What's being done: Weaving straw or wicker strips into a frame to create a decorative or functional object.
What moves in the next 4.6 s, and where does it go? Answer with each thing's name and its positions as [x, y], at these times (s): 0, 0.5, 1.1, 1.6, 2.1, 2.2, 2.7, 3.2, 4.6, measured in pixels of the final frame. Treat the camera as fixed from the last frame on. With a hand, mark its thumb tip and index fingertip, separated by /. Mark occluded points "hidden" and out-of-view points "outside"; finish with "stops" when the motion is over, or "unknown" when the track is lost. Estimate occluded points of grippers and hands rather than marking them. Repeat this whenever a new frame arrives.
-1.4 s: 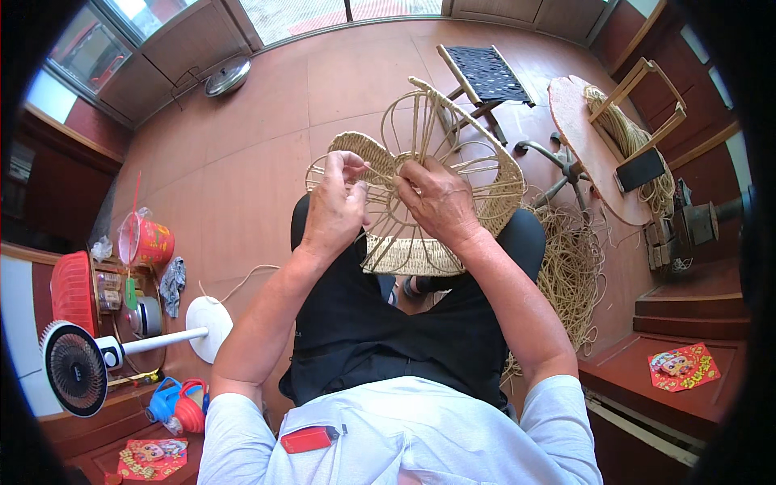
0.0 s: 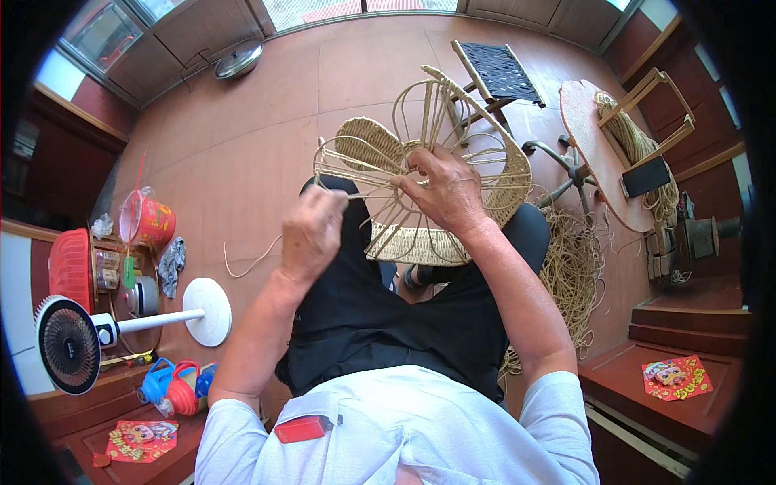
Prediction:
long straw weaving strand: [269, 249] [254, 262] [352, 177] [316, 141] [354, 216] [349, 215] [281, 247] [285, 246] [357, 216]
left hand: [343, 203]/[344, 199] [332, 173]/[341, 163] [332, 166]/[336, 160] [344, 187]/[349, 178] [392, 254]/[391, 253] [379, 250]/[381, 247] [345, 206]/[349, 193] [356, 199]/[352, 193] [378, 238]/[384, 226]
right hand: [397, 181]/[414, 167] [398, 178]/[415, 169] [398, 178]/[414, 166] [396, 178]/[416, 167] [399, 192]/[416, 165] [398, 194]/[416, 165] [394, 189]/[415, 165] [396, 189]/[414, 162] [403, 199]/[413, 161]

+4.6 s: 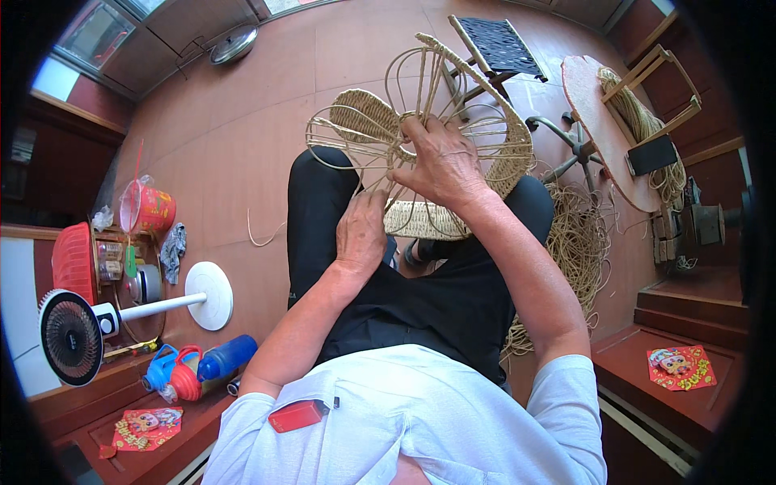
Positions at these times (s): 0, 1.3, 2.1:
flower-shaped wicker frame: [418, 141] [412, 169] [420, 162]
left hand: [376, 213]/[382, 200] [379, 191]/[378, 187] [358, 197]/[363, 182]
right hand: [400, 173]/[410, 133] [431, 176]/[440, 162] [475, 169]/[495, 137]

